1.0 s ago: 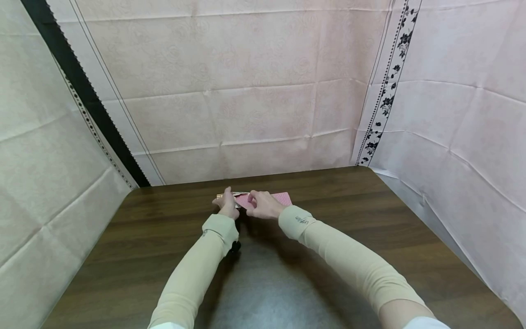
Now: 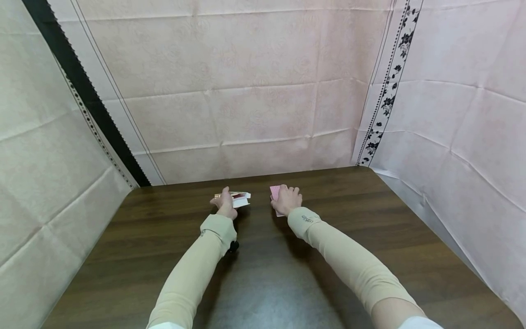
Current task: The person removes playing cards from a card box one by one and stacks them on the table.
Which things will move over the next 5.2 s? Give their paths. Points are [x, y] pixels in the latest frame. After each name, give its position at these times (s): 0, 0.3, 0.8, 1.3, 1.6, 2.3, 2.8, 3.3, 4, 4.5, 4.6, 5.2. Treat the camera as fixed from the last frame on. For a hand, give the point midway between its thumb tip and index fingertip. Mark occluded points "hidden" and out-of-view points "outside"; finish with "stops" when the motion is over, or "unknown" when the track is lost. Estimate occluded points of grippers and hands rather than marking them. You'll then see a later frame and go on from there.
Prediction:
pink-backed playing card: hidden hidden hidden hidden hidden [245, 197] [244, 200] [251, 204] [276, 193] [277, 198] stops
left hand: [217, 196] [218, 195] [219, 196] [222, 196] [228, 192] [223, 194] [223, 195] stops
right hand: [276, 196] [276, 200] [276, 202] [257, 196] [244, 199] [246, 201] [244, 204] [252, 209] [274, 196] [276, 198] [276, 199] [261, 196]

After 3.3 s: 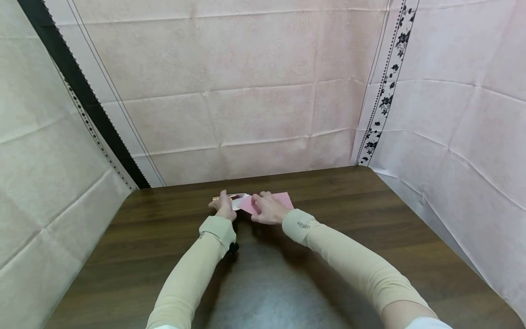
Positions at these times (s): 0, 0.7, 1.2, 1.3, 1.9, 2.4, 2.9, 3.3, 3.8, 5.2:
pink-backed playing card: [251, 205] [275, 193] [276, 199] [276, 199] [280, 199] [283, 199] [283, 199] [283, 199] [283, 199] hidden
pink-backed playing card: hidden hidden hidden hidden hidden hidden hidden [242, 199] [245, 203] [277, 198]
left hand: [216, 199] [217, 199] [217, 199] [217, 199] [220, 199] [228, 194] [232, 191] [220, 197] stops
right hand: [252, 210] [274, 196] [276, 199] [276, 199] [261, 197] [246, 201] [245, 201] [243, 203] [245, 208] [277, 200]

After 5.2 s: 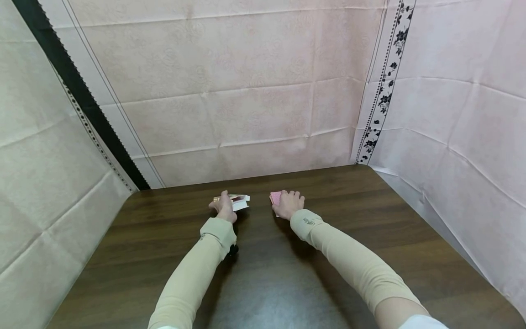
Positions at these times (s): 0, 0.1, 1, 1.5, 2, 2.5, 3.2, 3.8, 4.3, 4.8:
pink-backed playing card: hidden hidden hidden hidden [245, 198] [244, 199] [263, 190] [277, 196] [277, 199] [281, 199]
left hand: [217, 199] [218, 198] [226, 193] [228, 193] [222, 197] stops
right hand: [277, 200] [277, 200] [246, 197] [245, 199] [243, 202] [245, 204] [266, 192] [275, 195] stops

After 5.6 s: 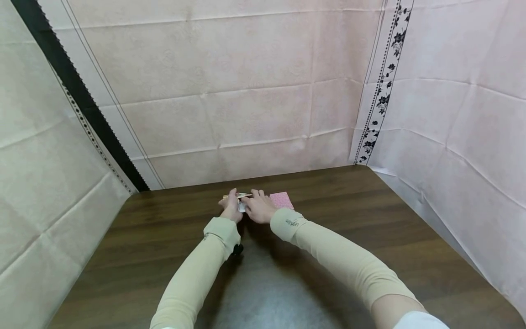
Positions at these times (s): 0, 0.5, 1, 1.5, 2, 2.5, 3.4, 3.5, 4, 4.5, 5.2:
pink-backed playing card: hidden [242, 201] [241, 205] [262, 200] [278, 196] [276, 199] [282, 199] stops
pink-backed playing card: hidden hidden hidden hidden hidden hidden hidden hidden [243, 200] [243, 206] [257, 201]
left hand: [227, 195] [220, 199] [217, 199] [215, 199] [219, 197] [221, 197] [228, 195] [229, 194] [219, 199] [220, 199] [214, 201]
right hand: [241, 204] [243, 207] [241, 210] [262, 205] [277, 196] [275, 199] [245, 201] [245, 202] [245, 204] [241, 210] [258, 206]

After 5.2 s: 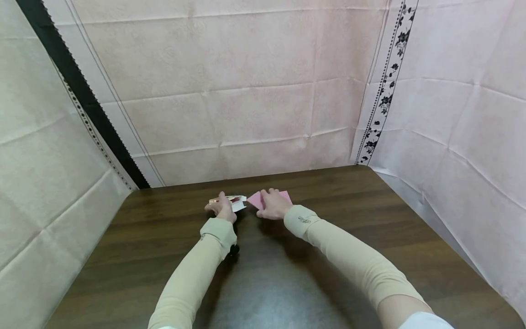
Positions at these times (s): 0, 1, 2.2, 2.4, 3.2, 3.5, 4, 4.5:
pink-backed playing card: [257, 200] [276, 198] [278, 197] [278, 197] [282, 199] stops
left hand: [214, 199] [215, 201] [216, 201] [217, 201] [227, 194] [221, 198] [223, 198] [227, 198]
right hand: [258, 205] [277, 201] [277, 202] [275, 200] [244, 204] stops

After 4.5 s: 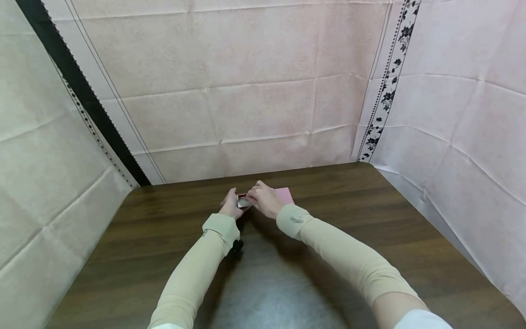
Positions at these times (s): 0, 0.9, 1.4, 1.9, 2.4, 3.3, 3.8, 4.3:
pink-backed playing card: [245, 198] [244, 205] [274, 191] [278, 194] [278, 195] [284, 195] stops
left hand: [228, 195] [214, 198] [211, 198] [214, 197] [216, 197] [232, 191] [227, 193] [222, 195]
right hand: [244, 199] [248, 210] [274, 193] [278, 196] [275, 198] [247, 200] stops

